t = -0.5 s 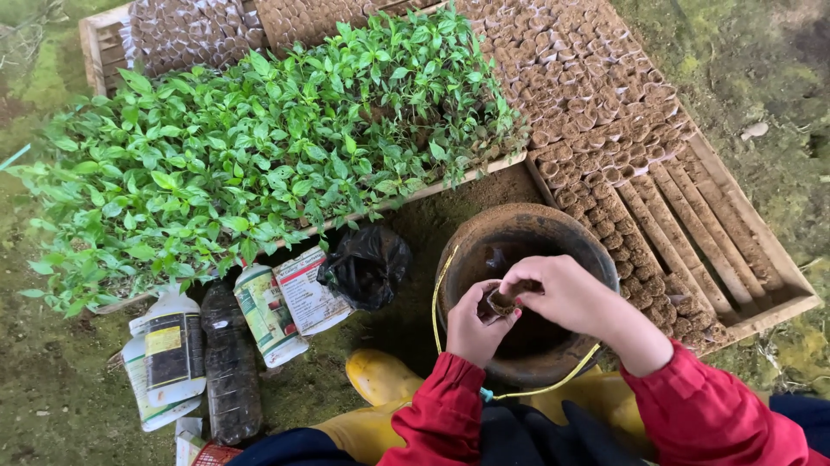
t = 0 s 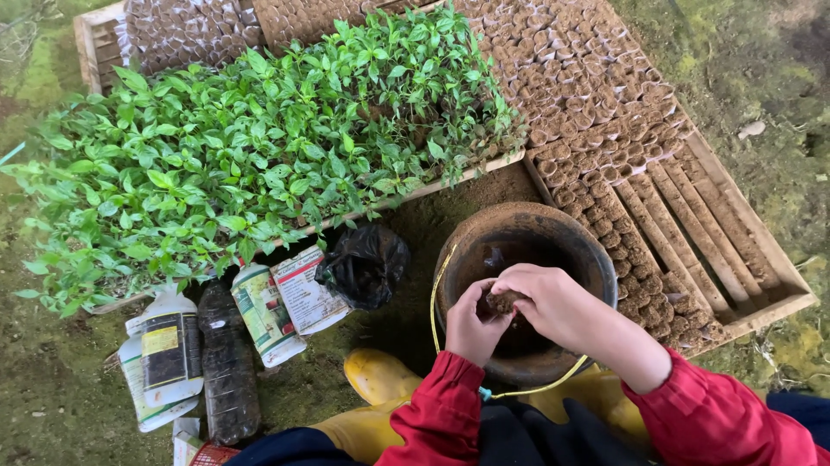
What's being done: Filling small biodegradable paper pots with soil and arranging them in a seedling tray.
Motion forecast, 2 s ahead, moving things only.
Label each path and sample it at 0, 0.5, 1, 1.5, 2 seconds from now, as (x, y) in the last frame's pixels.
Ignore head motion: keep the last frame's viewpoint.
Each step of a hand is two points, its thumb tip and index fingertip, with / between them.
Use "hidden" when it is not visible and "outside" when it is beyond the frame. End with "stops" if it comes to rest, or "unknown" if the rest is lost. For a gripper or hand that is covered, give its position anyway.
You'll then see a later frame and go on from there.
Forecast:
small soil-filled paper pot: (499, 303) (494, 304) (511, 307) (601, 293) (676, 280)
left hand: (514, 311)/(500, 282) (511, 314)/(499, 277) (520, 317)/(497, 267) (547, 345)/(521, 291) (533, 354)/(530, 319)
right hand: (515, 301)/(496, 296) (540, 321)/(488, 277) (534, 325)/(503, 288) (587, 325)/(574, 315) (684, 288)/(668, 279)

